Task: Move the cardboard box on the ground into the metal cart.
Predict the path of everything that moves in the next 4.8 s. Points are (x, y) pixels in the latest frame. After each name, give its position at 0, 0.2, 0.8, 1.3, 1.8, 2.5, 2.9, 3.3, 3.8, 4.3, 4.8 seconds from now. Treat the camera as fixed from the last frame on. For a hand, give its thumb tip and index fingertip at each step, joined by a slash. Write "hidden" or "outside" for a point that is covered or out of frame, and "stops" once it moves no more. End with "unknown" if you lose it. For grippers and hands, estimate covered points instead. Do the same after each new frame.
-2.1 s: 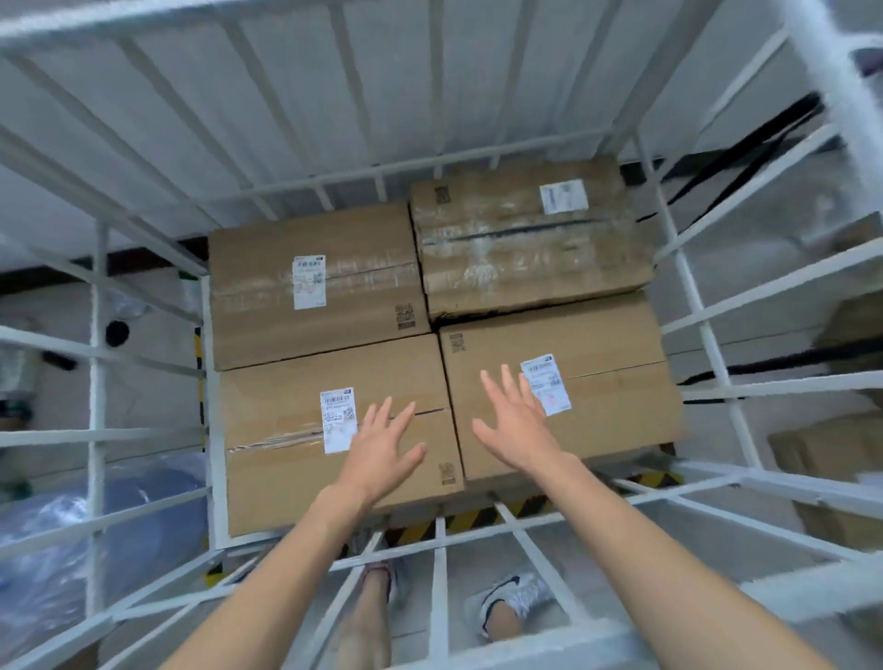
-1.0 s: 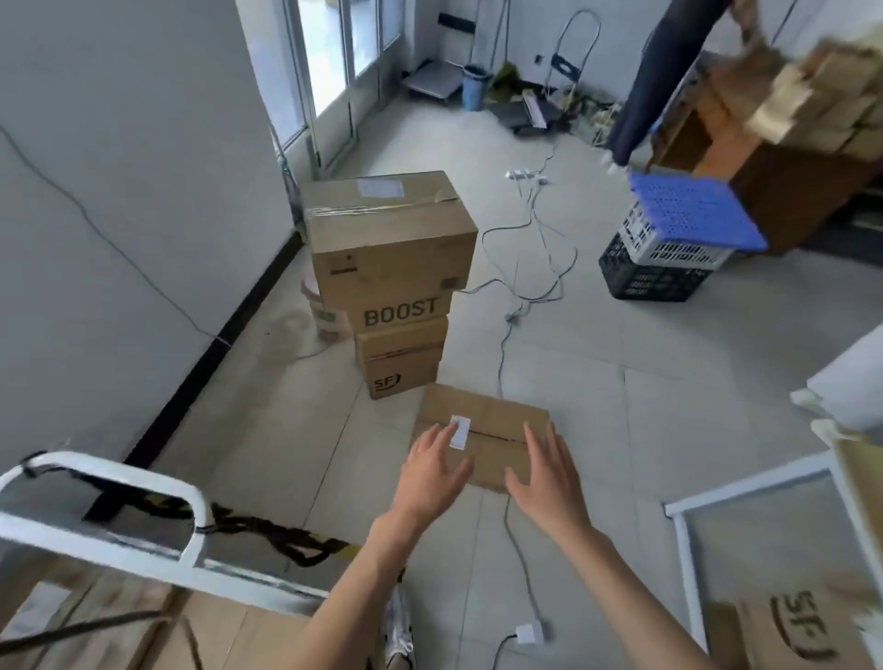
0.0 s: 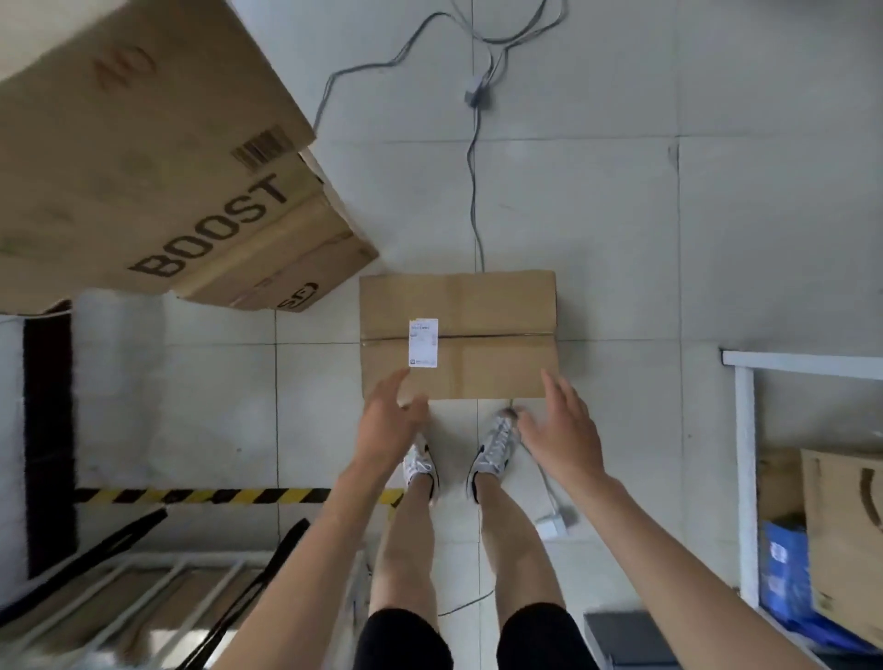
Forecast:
wide flat taped cardboard box: (458, 334) (458, 334) (458, 332) (459, 348) (440, 347) outside outside outside outside outside outside
left hand: (422, 395)/(406, 366) (408, 385)/(390, 364) (393, 353)/(363, 347) (378, 351)/(356, 340) (284, 401)/(231, 388) unknown
right hand: (527, 409)/(548, 371) (517, 387)/(541, 360) (523, 354)/(561, 344) (543, 362)/(571, 352) (600, 344)/(636, 316) unknown

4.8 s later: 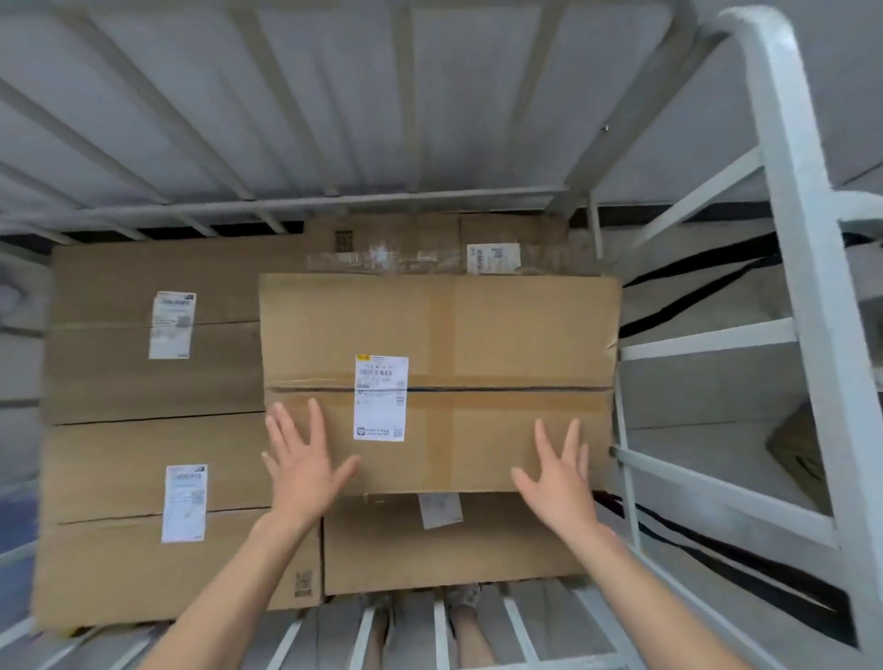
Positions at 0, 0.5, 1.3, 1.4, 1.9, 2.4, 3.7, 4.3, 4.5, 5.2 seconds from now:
wide flat taped cardboard box: (440, 384) (440, 292) (431, 265) stops
left hand: (361, 455)/(307, 402) (399, 359)/(359, 303) (550, 505)/(517, 399) (703, 655)/(653, 494) unknown
right hand: (515, 465)/(543, 419) (508, 360)/(536, 309) (678, 579)/(738, 465) outside unknown

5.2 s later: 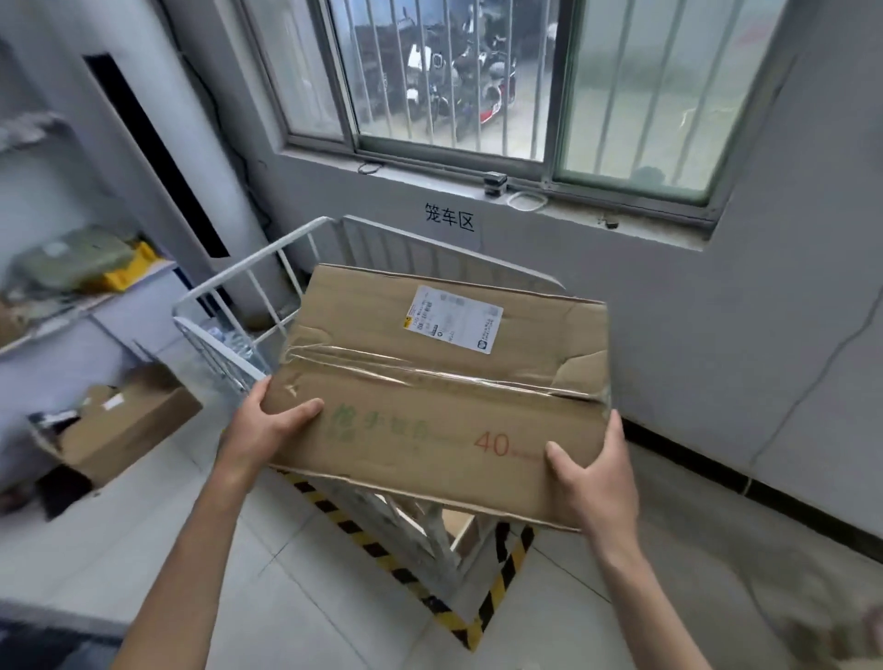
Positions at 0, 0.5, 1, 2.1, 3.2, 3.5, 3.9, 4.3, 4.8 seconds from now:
cardboard box with red 40 print: (441, 391) (384, 349) (383, 361) (441, 462) (438, 439) stops
left hand: (318, 400)/(291, 377) (277, 324)/(261, 314) (300, 293)/(291, 289) (386, 397)/(378, 389) (457, 393)/(470, 373) (517, 425)/(545, 403) (660, 637)/(705, 614) outside outside
right hand: (548, 442)/(614, 405) (447, 349)/(498, 325) (420, 359)/(471, 355) (463, 429)/(489, 436) (462, 385)/(484, 379) (525, 459)/(567, 466) outside outside outside

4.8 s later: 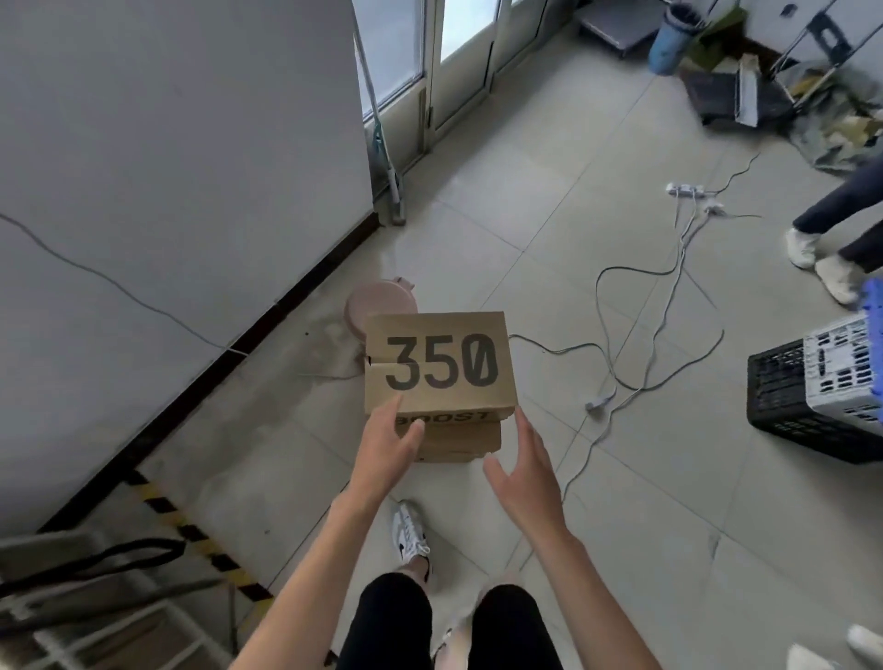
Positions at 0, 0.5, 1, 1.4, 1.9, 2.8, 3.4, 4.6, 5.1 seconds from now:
350 BOOST shoe box: (439, 365) (443, 363) (434, 365) (366, 351) outside outside hidden hidden outside
left hand: (420, 421)/(397, 391) (408, 370)/(368, 368) (392, 355)/(357, 363) (324, 382)/(281, 424) outside unknown
right hand: (489, 454)/(518, 405) (490, 382)/(507, 351) (485, 339)/(491, 320) (429, 285)/(422, 247) (293, 571)/(244, 466) outside unknown

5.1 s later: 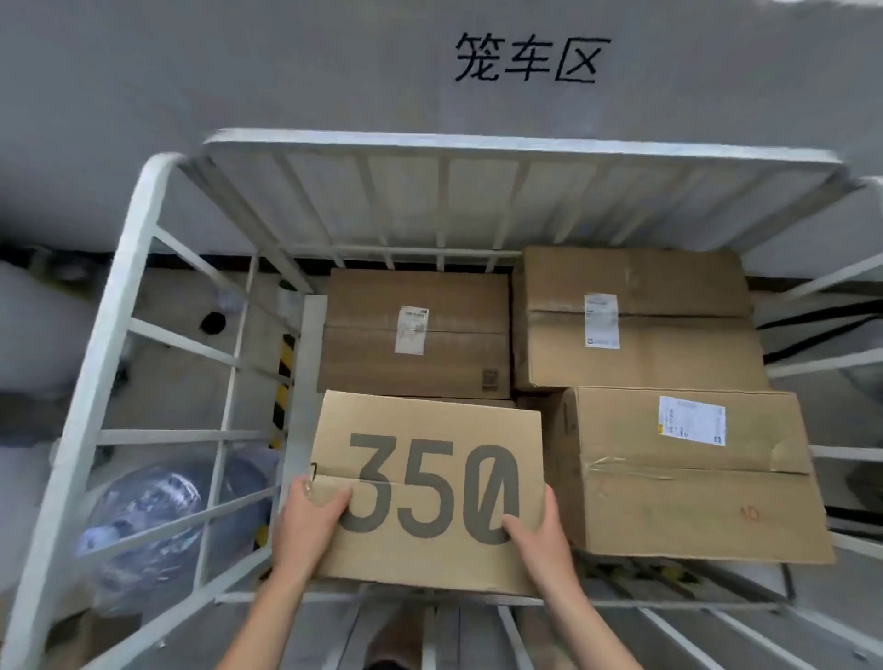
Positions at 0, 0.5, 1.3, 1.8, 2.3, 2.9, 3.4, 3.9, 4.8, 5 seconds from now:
350 BOOST shoe box: (428, 488) (451, 450) (484, 444) (490, 457) stops
left hand: (352, 485)/(329, 482) (395, 459)/(373, 449) (435, 465)/(403, 446) (578, 527)/(546, 478) outside outside outside outside outside outside
right hand: (507, 521)/(526, 481) (513, 471)/(535, 444) (503, 492)/(508, 458) (617, 530)/(624, 480) outside outside outside outside outside outside

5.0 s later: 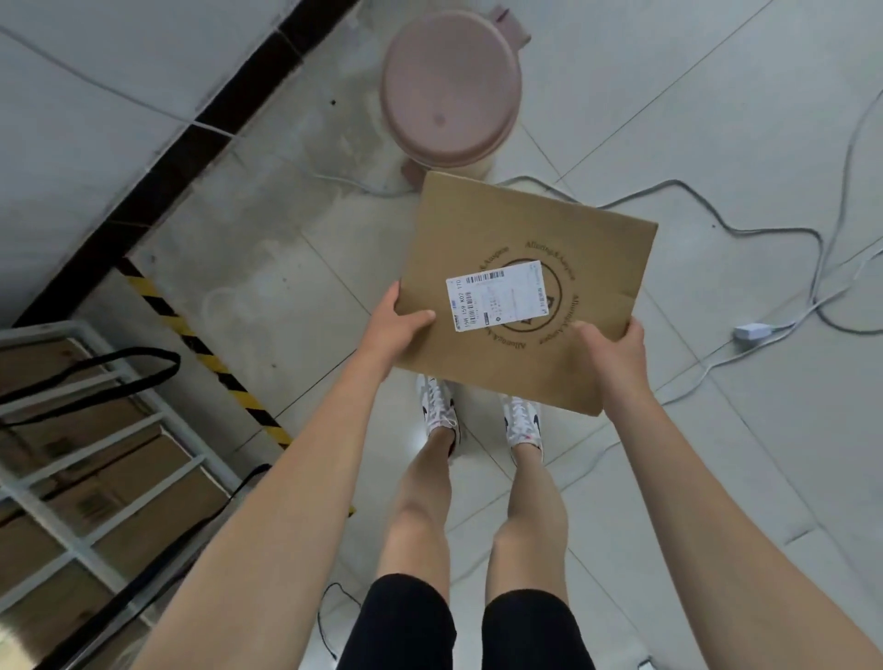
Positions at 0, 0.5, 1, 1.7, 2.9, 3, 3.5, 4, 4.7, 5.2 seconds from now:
square cardboard box with round logo: (521, 293) (251, 313) hidden hidden outside outside outside outside outside outside
left hand: (431, 317)/(414, 284) (48, 494)/outside unknown
right hand: (579, 321)/(613, 311) (646, 405)/outside unknown

